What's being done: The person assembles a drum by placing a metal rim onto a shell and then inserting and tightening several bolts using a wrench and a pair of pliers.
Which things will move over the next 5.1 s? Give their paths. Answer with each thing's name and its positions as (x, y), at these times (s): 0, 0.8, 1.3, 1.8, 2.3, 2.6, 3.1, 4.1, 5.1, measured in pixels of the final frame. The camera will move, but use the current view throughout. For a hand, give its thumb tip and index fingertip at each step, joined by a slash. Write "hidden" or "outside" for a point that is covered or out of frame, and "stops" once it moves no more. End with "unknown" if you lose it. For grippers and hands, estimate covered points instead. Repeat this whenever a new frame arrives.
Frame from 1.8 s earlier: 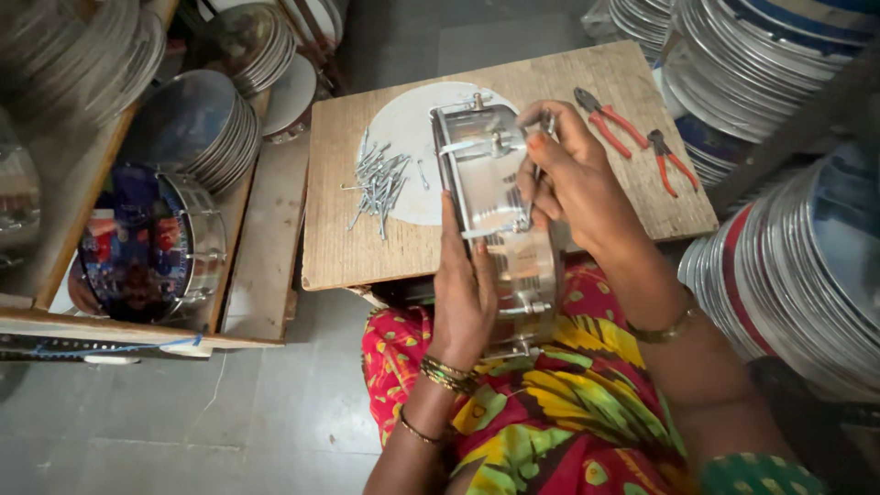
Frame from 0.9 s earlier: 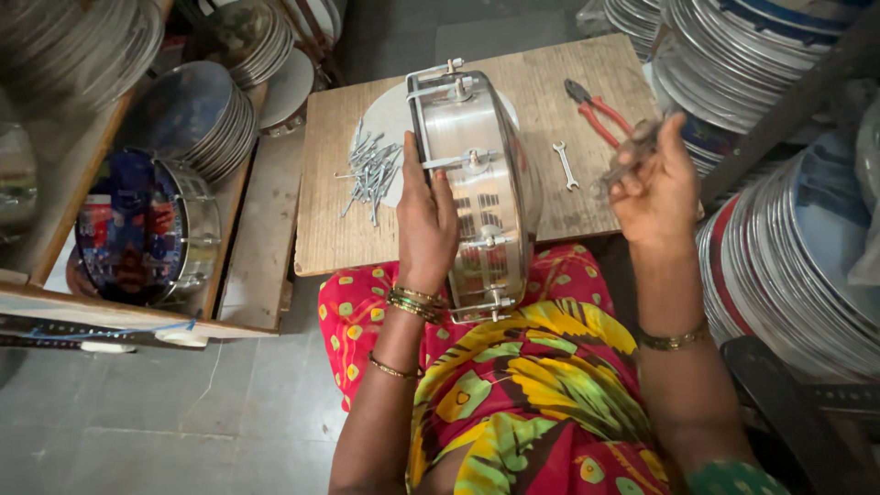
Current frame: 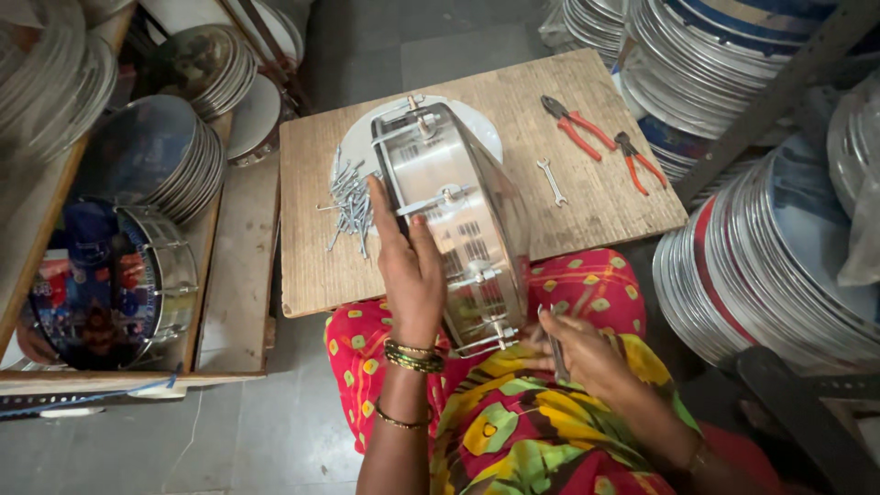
chrome snare drum: (454, 227) (444, 181) (467, 194) (466, 176) (456, 168) (451, 168) (450, 179) (479, 199) (499, 205)
large steel wrench: (557, 351) (527, 299) (552, 305) (604, 224) (544, 258) (525, 272) (523, 203) (559, 242) (552, 205)
left hand: (414, 218)/(365, 178) (419, 203)/(375, 168) (446, 173)/(421, 128) (447, 170)/(442, 137) (433, 182)/(437, 147) (431, 185)/(416, 142) (432, 189)/(413, 143) (475, 261)/(432, 218) (491, 266)/(454, 221)
right hand: (546, 312)/(536, 332) (529, 257)/(511, 264) (543, 267)/(528, 277) (614, 212)/(607, 208) (554, 264)/(573, 247) (526, 277)/(529, 267) (522, 200)/(524, 177) (551, 234)/(552, 216) (554, 184)/(547, 159)

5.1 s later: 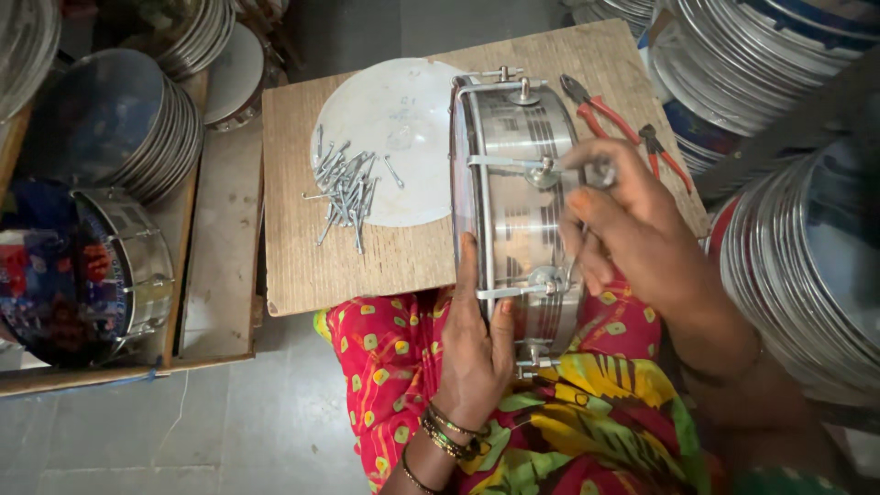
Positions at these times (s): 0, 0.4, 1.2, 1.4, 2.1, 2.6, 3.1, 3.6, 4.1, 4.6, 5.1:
large steel wrench: (583, 227) (613, 334) (617, 334) (631, 289) (608, 337) (629, 222) (624, 280) (595, 219) (622, 243) (621, 326) (628, 233)
left hand: (504, 297)/(461, 239) (505, 296)/(462, 240) (504, 299)/(463, 241) (506, 303)/(466, 245) (496, 300)/(456, 239) (485, 295)/(442, 240) (498, 304)/(454, 244) (496, 300)/(450, 238) (506, 300)/(464, 240) (509, 296)/(470, 234) (517, 302)/(478, 243)
right hand: (588, 203)/(579, 169) (605, 342)/(639, 331) (608, 334)/(630, 319) (620, 284)/(633, 253) (610, 331)/(628, 314) (643, 211)/(645, 175) (612, 280)/(630, 254) (591, 178)/(584, 166) (624, 209)/(618, 173) (631, 324)/(656, 307) (632, 206)/(632, 182)

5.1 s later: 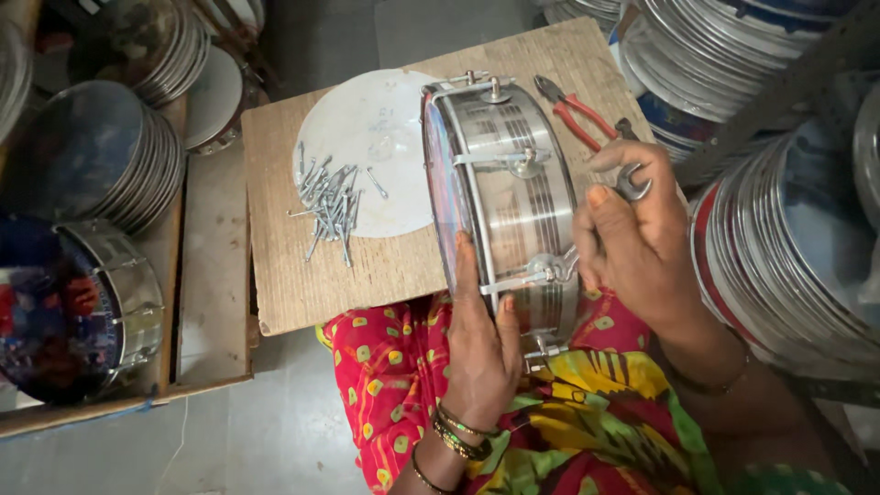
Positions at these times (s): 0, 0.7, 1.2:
chrome snare drum: (500, 220) (509, 247) (511, 252)
large steel wrench: (602, 220) (591, 294) (651, 253)
left hand: (504, 297)/(460, 242) (486, 234)/(444, 179) (480, 261)/(435, 210)
right hand: (603, 193)/(601, 170) (586, 291)/(590, 255) (660, 258)/(696, 228)

